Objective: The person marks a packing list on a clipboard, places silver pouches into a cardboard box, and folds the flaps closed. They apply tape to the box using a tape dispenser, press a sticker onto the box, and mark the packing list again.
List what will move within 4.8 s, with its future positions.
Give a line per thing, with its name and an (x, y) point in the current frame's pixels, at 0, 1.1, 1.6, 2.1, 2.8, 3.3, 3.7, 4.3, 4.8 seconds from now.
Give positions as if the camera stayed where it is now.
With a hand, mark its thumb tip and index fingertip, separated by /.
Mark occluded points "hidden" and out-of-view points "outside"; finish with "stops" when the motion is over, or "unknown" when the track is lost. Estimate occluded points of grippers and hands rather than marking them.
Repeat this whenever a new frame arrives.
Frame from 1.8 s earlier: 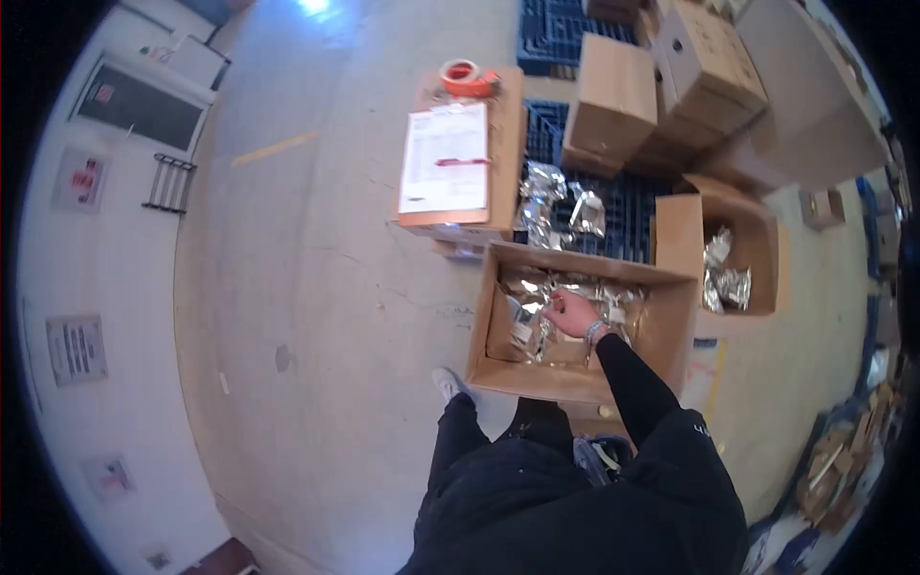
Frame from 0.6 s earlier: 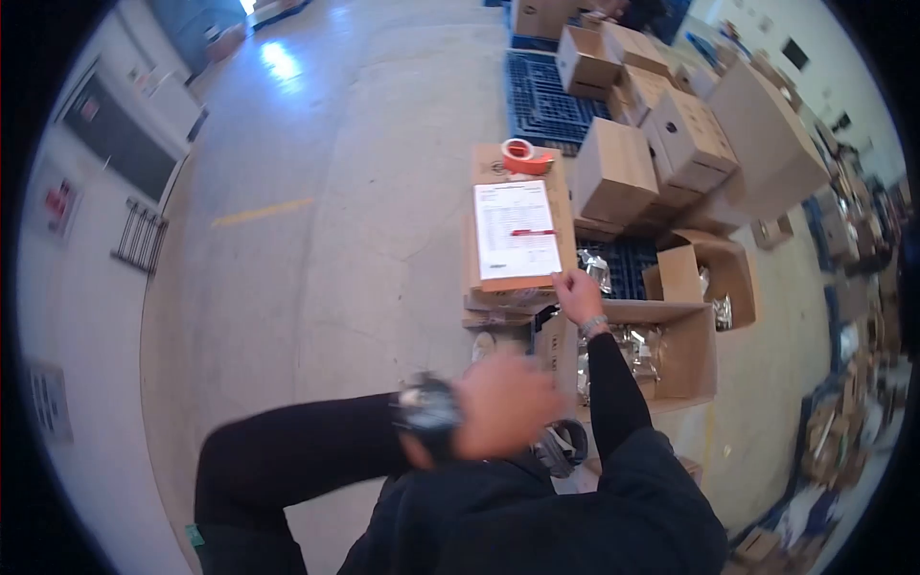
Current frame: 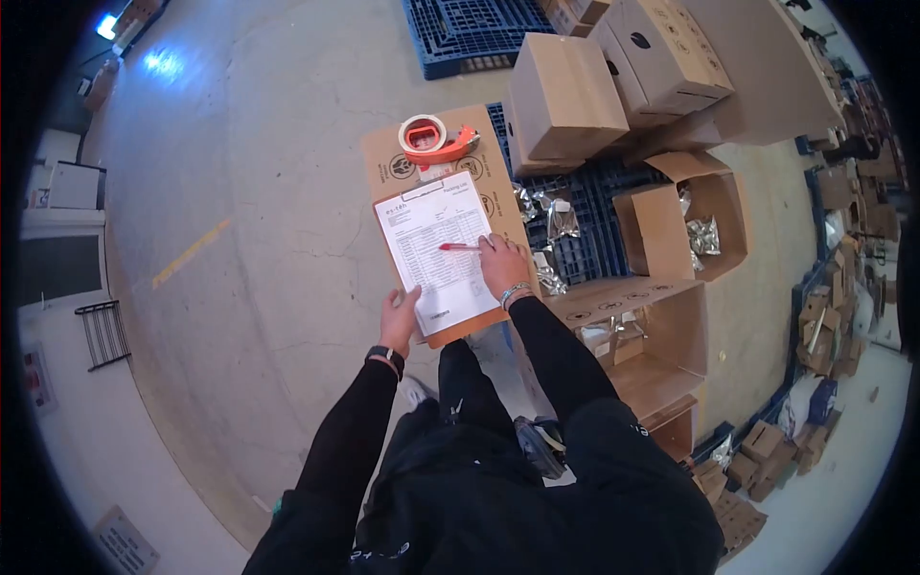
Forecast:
clipboard with packing list: (438, 256) (348, 493) outside (438, 561) (440, 553) (375, 518) (438, 497) (427, 278) (443, 241)
red pen: (463, 247) outside outside outside outside outside outside hidden hidden
left hand: (413, 288)/(401, 291) (232, 381)/(295, 368) (234, 511)/(301, 504) (235, 496)/(302, 483) (253, 498)/(319, 477) (240, 493)/(297, 474) (263, 457)/(318, 437) (397, 267)/(408, 262) (410, 265)/(384, 250)
right hand: (487, 253)/(485, 241) (464, 573)/(473, 535) outside outside outside outside outside (451, 336)/(469, 328) (477, 234)/(492, 223)

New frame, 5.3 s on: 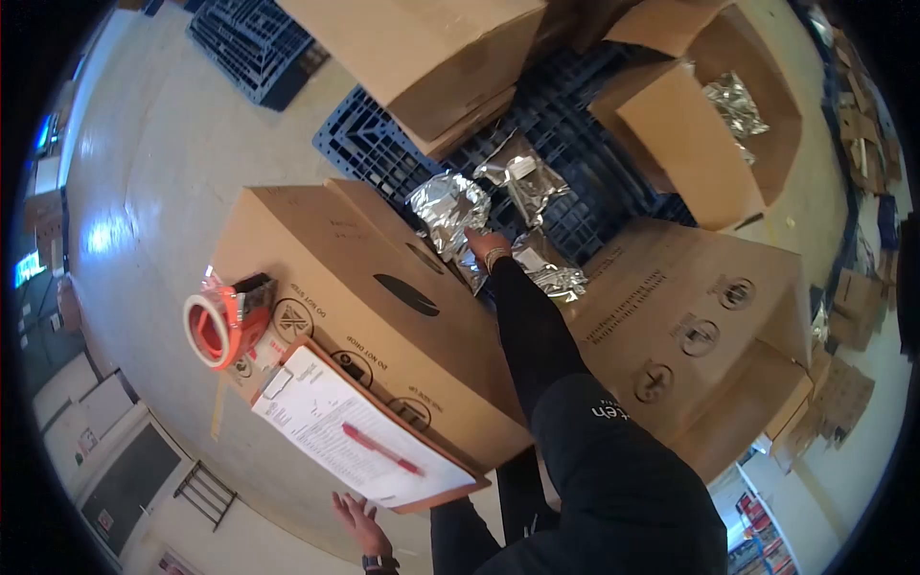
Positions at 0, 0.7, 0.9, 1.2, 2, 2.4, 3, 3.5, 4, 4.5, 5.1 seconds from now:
silver pouch: (448, 208) (546, 233) (788, 570) (745, 486) (714, 320) (696, 304) hidden hidden (838, 388) hidden hidden
silver pouch: (469, 266) (469, 266) (469, 266) (469, 266) (469, 266) (469, 266) (515, 254) (520, 249) (771, 391) (716, 316) hidden
left hand: (349, 501)/(336, 494) (358, 499)/(355, 483) (349, 494)/(347, 481) (364, 498)/(361, 486) (525, 555)/(515, 540) (637, 502)/(629, 479) (509, 249)/(494, 237) (545, 239)/(532, 228) (820, 447)/(838, 417) (521, 220)/(497, 208) (472, 235)/(461, 226)
right hand: (462, 227)/(476, 244) (591, 265)/(604, 262) outside/(778, 566) (751, 499)/(745, 492) (685, 321)/(687, 298) (666, 313)/(687, 293) unknown

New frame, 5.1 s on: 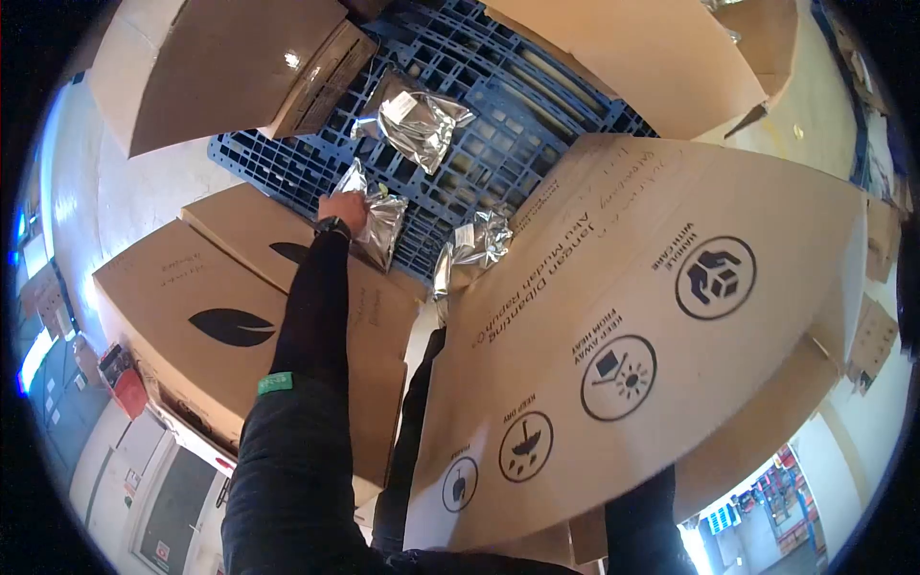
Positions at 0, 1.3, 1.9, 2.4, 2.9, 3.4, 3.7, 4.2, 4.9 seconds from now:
silver pouch: (371, 216) (677, 276) stops
silver pouch: (473, 247) (473, 247) (467, 245) hidden (561, 491) (567, 398) (570, 428) (575, 512) hidden
silver pouch: (414, 119) (414, 119) (414, 119) (414, 119) (414, 119) (414, 119) (412, 123) (348, 161) outside
left hand: (367, 208)/(355, 200) (424, 216)/(399, 215) (458, 254)/(449, 243) unknown
right hand: (628, 280)/(661, 265) (617, 349)/(663, 337) (590, 346)/(648, 306) unknown

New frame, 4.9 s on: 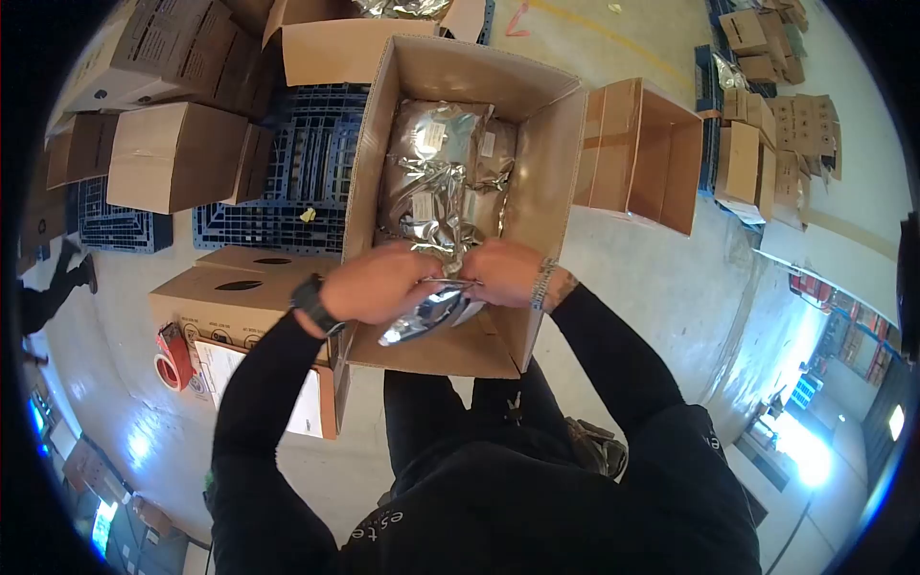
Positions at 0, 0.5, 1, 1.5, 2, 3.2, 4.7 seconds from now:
silver pouch: (431, 306) (449, 276) (436, 279) (494, 287) (494, 287) hidden hidden
left hand: (428, 280)/(428, 270) (434, 288)/(430, 267) (434, 331)/(432, 299) (523, 329)/(505, 298) (610, 292)/(591, 265) (503, 39)/(471, 28) outside
right hand: (470, 295)/(477, 285) (430, 297)/(467, 239) (436, 269)/(472, 224) (641, 290)/(644, 262) (712, 310)/(714, 300) (651, 18)/(643, 9) outside

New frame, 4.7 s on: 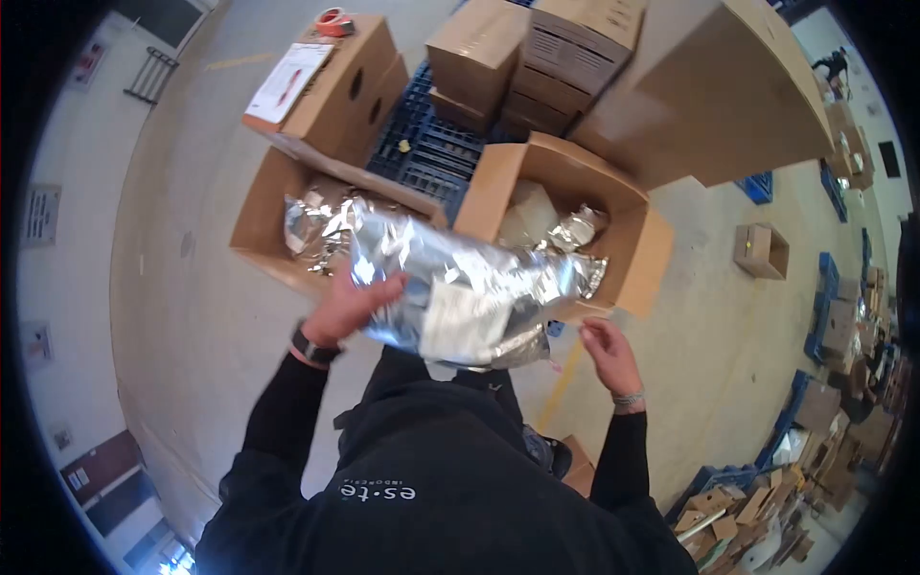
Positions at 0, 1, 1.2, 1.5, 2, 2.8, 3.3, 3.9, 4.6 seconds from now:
silver pouch: (460, 295) (339, 234) (367, 226) hidden hidden hidden hidden hidden hidden
silver pouch: hidden (544, 261) (544, 261) (549, 258) (554, 238) (299, 192) (383, 227) stops
silver pouch: (584, 275) (584, 275) (584, 275) (584, 275) (584, 275) (584, 275) (584, 275) (578, 261) (354, 262)
left hand: (404, 257)/(406, 245) (320, 241)/(315, 230) (359, 249)/(357, 247) (428, 284)/(432, 289) (477, 262)/(473, 248) (314, 206)/(309, 194) (410, 250)/(394, 217) (360, 220)/(349, 214) (318, 280)/(343, 224)
right hand: (584, 333)/(579, 327) (527, 387)/(534, 378) (561, 322)/(565, 319) (548, 268)/(558, 274) (576, 265)/(572, 263) (480, 291)/(480, 284) (545, 292)/(544, 293) (578, 258)/(583, 265) (405, 290)/(397, 251)

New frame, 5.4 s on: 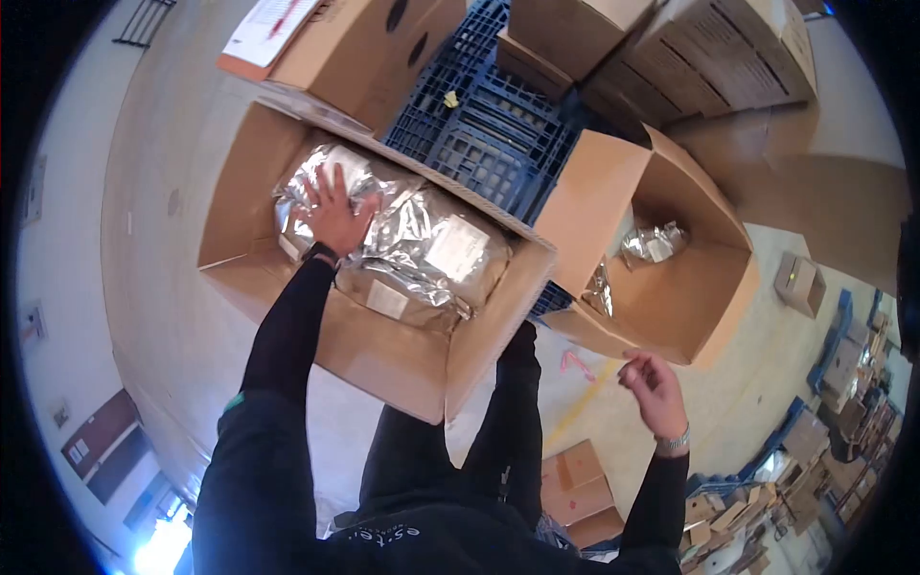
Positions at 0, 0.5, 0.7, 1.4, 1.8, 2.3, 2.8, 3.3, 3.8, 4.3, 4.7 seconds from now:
silver pouch: (598, 289) (598, 289) (599, 275) (512, 352) (321, 292) (410, 309) (415, 292) (397, 314) (357, 366) hidden hidden
silver pouch: (654, 243) (654, 243) (654, 243) (654, 243) (654, 243) (654, 243) (654, 243) (652, 246) (702, 384) (347, 565) (313, 451)
left hand: (375, 199)/(329, 167) (325, 252)/(324, 229) (310, 234)/(304, 211) (417, 406)/(432, 287) (331, 311)/(312, 261) (389, 313)/(388, 260) (418, 314)/(410, 272) (398, 317)/(391, 285) (606, 478)/(615, 377) outside/(368, 554) (230, 469)/(224, 428)
right hand: (628, 371)/(627, 357) (614, 273)/(619, 293) (604, 290)/(604, 288) (716, 371)/(693, 302) (657, 389)/(645, 363) (656, 361)/(646, 346) (666, 306)/(660, 306) (658, 241)/(659, 252) (682, 458)/(684, 450) outside (313, 472)/(315, 436)

